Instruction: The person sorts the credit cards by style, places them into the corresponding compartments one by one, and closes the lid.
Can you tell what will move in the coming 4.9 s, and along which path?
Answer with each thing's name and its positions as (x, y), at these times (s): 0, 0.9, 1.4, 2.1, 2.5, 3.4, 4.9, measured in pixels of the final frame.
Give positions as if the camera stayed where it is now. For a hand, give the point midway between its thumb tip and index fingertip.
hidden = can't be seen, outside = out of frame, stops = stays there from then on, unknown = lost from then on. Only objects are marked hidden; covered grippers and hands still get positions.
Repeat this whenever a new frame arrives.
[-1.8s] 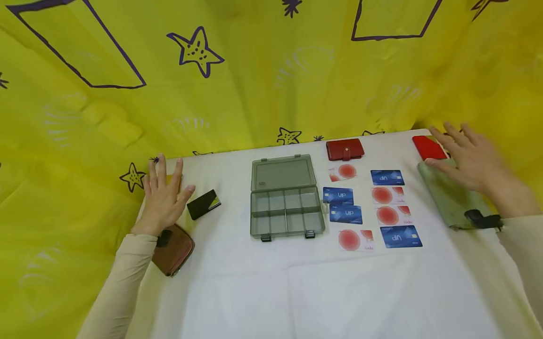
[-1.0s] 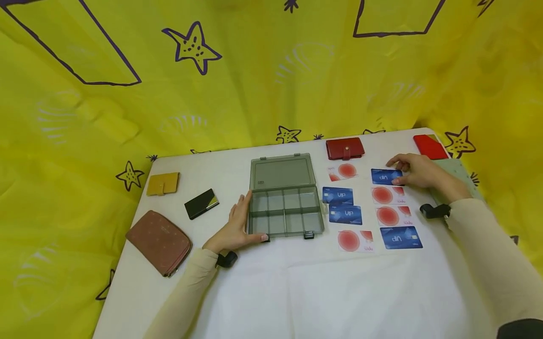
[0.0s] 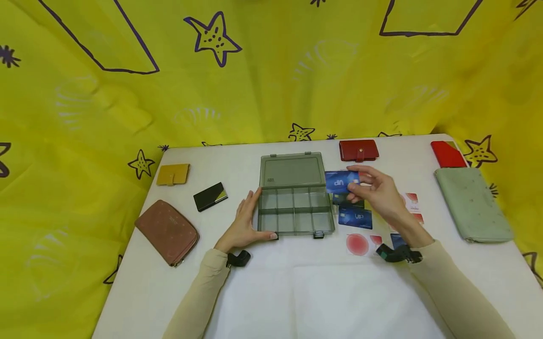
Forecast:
blue VIP card: (342, 182) (278, 222) (279, 223) (279, 223) (279, 223) hidden hidden
blue VIP card: (345, 200) (345, 200) (345, 200) (349, 196) (355, 186) (278, 220) (276, 224)
blue VIP card: (356, 218) (356, 218) (356, 218) (356, 218) (356, 218) (356, 218) (360, 198)
right hand: (353, 178) (287, 222) (358, 191) (365, 198) (369, 182) (290, 219) (366, 201)

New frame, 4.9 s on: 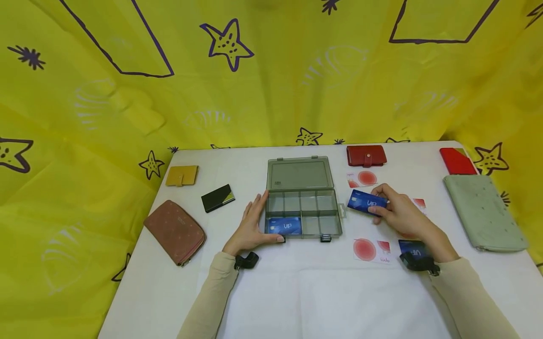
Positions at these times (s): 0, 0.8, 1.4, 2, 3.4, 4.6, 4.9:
blue VIP card: (367, 202) (297, 212) (284, 226) (284, 226) (284, 226) hidden hidden
blue VIP card: (414, 250) (414, 250) (414, 250) (414, 250) (381, 213) (285, 226) (285, 226)
right hand: (374, 205) (306, 215) (303, 219) (415, 233) (397, 212) (302, 220) (349, 220)

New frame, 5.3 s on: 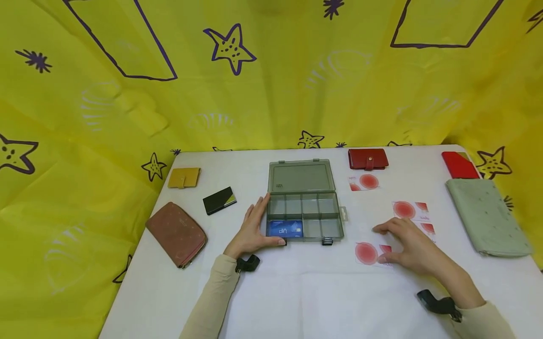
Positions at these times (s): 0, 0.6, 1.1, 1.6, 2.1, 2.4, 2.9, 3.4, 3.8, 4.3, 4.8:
white card with red circle: (373, 253) (371, 248) (385, 210) (343, 206) (326, 226) (321, 229) (321, 229) (321, 229) (321, 229) (321, 229) hidden
white card with red circle: (364, 183) (364, 183) (364, 183) (364, 183) (364, 183) (364, 183) (364, 183) (368, 191) (369, 188) (338, 217) (318, 230)
right hand: (379, 246) (381, 248) (399, 205) (356, 208) (336, 229) (353, 206) (373, 183) (377, 191) (384, 186) (353, 218) (341, 224)

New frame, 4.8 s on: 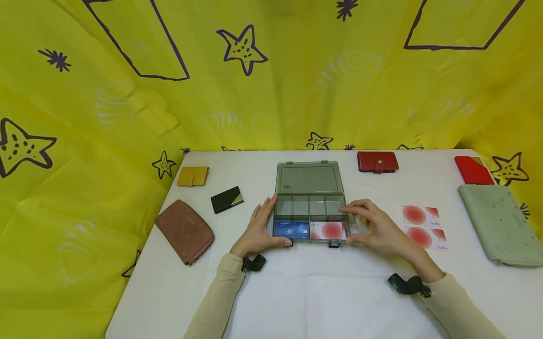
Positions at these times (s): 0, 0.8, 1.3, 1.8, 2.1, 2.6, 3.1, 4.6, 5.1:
white card with red circle: (421, 216) (421, 216) (420, 220) (421, 203) (382, 208) (339, 227) (325, 233) stops
white card with red circle: (427, 238) (427, 238) (427, 238) (427, 238) (427, 238) (427, 238) (427, 238) (402, 222) (344, 218)
right hand: (349, 227) (429, 218) (427, 222) (430, 202) (393, 208) (349, 229) (367, 223) (412, 221) (355, 216)

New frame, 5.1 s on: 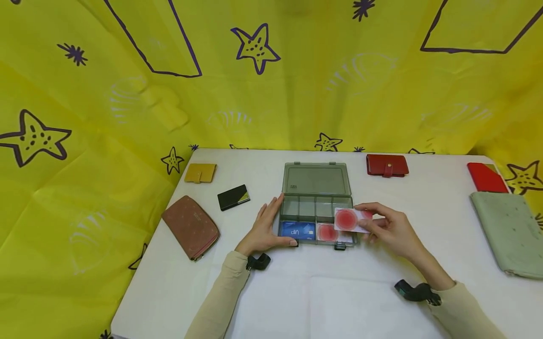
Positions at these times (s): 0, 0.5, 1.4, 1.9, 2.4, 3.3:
white card with red circle: (353, 220) (338, 225) (334, 234) stops
right hand: (363, 219) (344, 226) (357, 201) (358, 198) (352, 212) (342, 232)

